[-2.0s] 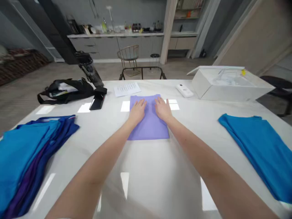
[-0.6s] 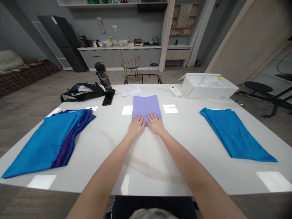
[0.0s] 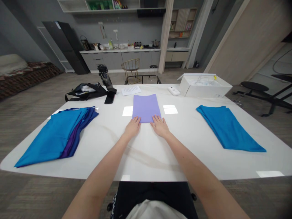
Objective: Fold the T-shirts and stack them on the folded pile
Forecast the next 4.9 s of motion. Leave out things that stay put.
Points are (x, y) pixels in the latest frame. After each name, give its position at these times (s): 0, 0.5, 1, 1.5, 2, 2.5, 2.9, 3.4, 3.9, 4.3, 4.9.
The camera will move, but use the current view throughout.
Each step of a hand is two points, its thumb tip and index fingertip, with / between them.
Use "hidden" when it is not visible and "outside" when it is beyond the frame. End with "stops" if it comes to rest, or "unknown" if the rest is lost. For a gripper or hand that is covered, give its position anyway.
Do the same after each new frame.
lavender T-shirt: (146, 108) (147, 108) (151, 126) (153, 131) (153, 131) (153, 131) (153, 131) (152, 133) (153, 129) (176, 129) outside
left hand: (139, 123)/(139, 118) (132, 123)/(134, 123) (133, 149)/(135, 148) (134, 157)/(137, 154) (135, 156)/(137, 153) (137, 156)/(137, 153) (136, 138)/(136, 134) (141, 113)/(139, 113) (145, 108)/(144, 108) (175, 106)/(175, 105) (276, 104)/(267, 104)
right hand: (151, 123)/(153, 117) (162, 121)/(161, 121) (173, 147)/(171, 147) (174, 156)/(172, 152) (175, 155)/(174, 154) (173, 155)/(174, 156) (169, 135)/(170, 134) (160, 112)/(162, 112) (168, 111)/(169, 110) (209, 119)/(208, 120) outside

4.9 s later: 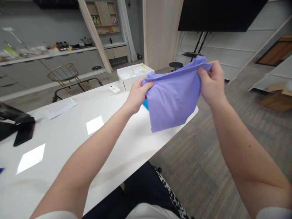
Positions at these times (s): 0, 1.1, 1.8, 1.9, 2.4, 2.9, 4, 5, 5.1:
lavender T-shirt: (173, 97) (158, 106) (156, 101) (158, 104) stops
blue T-shirt with white logos: outside outside outside outside outside outside outside (56, 151) (59, 148)
left hand: (150, 82)/(151, 83) (147, 99)/(147, 95) (164, 111)/(160, 104) (164, 114)/(162, 107) (142, 127)/(144, 124) (61, 156)/(68, 151) outside (49, 153)/(52, 151) (62, 150)/(60, 147)
right hand: (200, 67)/(198, 68) (153, 94)/(154, 92) (164, 104)/(163, 101) (164, 107)/(162, 104) (151, 116)/(150, 113) (78, 146)/(78, 146) outside (90, 126)/(92, 126) (98, 123)/(99, 123)

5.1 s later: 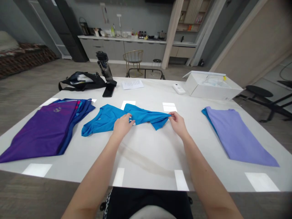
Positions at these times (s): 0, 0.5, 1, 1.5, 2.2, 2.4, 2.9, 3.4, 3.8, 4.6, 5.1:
blue T-shirt with white logos: (129, 116) (145, 119) (144, 119) (149, 121) (140, 133) (142, 134) (145, 134) (146, 132) (144, 133) (141, 128) (144, 126)
left hand: (133, 120)/(132, 117) (135, 126)/(133, 120) (138, 126)/(138, 124) (148, 126)/(145, 118) (145, 130)/(144, 123) (145, 129)/(148, 128) (146, 134)/(148, 135) (130, 122)/(131, 122) (136, 122)/(137, 122) (102, 118)/(100, 116) (120, 116)/(116, 112)
right hand: (169, 116)/(168, 116) (188, 117)/(187, 115) (170, 124)/(171, 124) (158, 129)/(155, 130) (147, 147)/(143, 147) (159, 126)/(158, 124) (153, 128)/(152, 127) (162, 120)/(162, 120) (156, 122)/(154, 121) (171, 118)/(169, 119) (167, 116)/(169, 113)

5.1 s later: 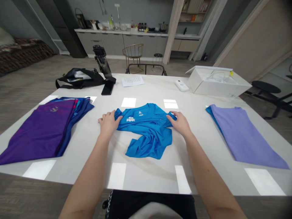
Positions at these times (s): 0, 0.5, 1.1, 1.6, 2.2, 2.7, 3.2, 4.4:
blue T-shirt with white logos: (146, 128) (149, 128) (149, 128) (148, 129) (150, 127) (151, 126) (149, 126) (152, 114)
left hand: (120, 116)/(115, 111) (103, 116)/(102, 117) (129, 118)/(128, 112) (131, 114)/(126, 113) (131, 101)/(130, 101) (133, 103)/(131, 102) (135, 93)/(135, 93) (120, 105)/(117, 103)
right hand: (169, 116)/(171, 112) (194, 123)/(194, 119) (167, 118)/(167, 113) (166, 118)/(168, 113) (175, 104)/(176, 106) (174, 105)/(176, 106) (173, 99)/(175, 99) (192, 106)/(194, 105)

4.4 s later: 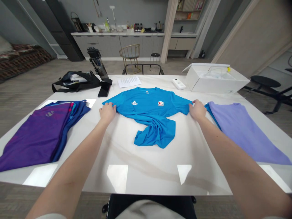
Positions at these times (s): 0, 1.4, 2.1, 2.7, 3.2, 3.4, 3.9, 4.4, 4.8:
blue T-shirt with white logos: (149, 114) (149, 111) (147, 114) (148, 120) (149, 128) (147, 127) (149, 128) (149, 132) (149, 133)
left hand: (116, 106)/(113, 104) (167, 129)/(168, 126) (109, 123)/(111, 119) (92, 150)/(98, 144) (102, 173)/(110, 166) (122, 176)/(126, 169) (129, 177)/(129, 175) (132, 191)/(131, 184) (127, 183)/(127, 178)
right hand: (189, 104)/(192, 103) (168, 127)/(169, 126) (160, 137)/(159, 134) (194, 160)/(193, 156) (205, 191)/(198, 180) (196, 185)/(192, 179) (210, 178)/(207, 176) (205, 195)/(202, 189) (201, 179)/(204, 181)

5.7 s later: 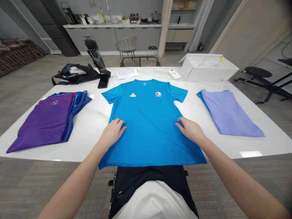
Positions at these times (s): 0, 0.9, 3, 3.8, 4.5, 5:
blue T-shirt with white logos: (147, 120) (147, 124) (147, 116) (147, 111) (147, 118) (149, 114)
left hand: (126, 127)/(125, 124) (131, 87)/(128, 86) (116, 82)/(115, 82) (136, 74)/(136, 74) (141, 91)/(141, 91) (140, 114)/(140, 111)
right hand: (177, 123)/(178, 123) (164, 86)/(166, 85) (182, 81)/(183, 81) (157, 74)/(157, 74) (156, 90)/(156, 89) (165, 111)/(165, 109)

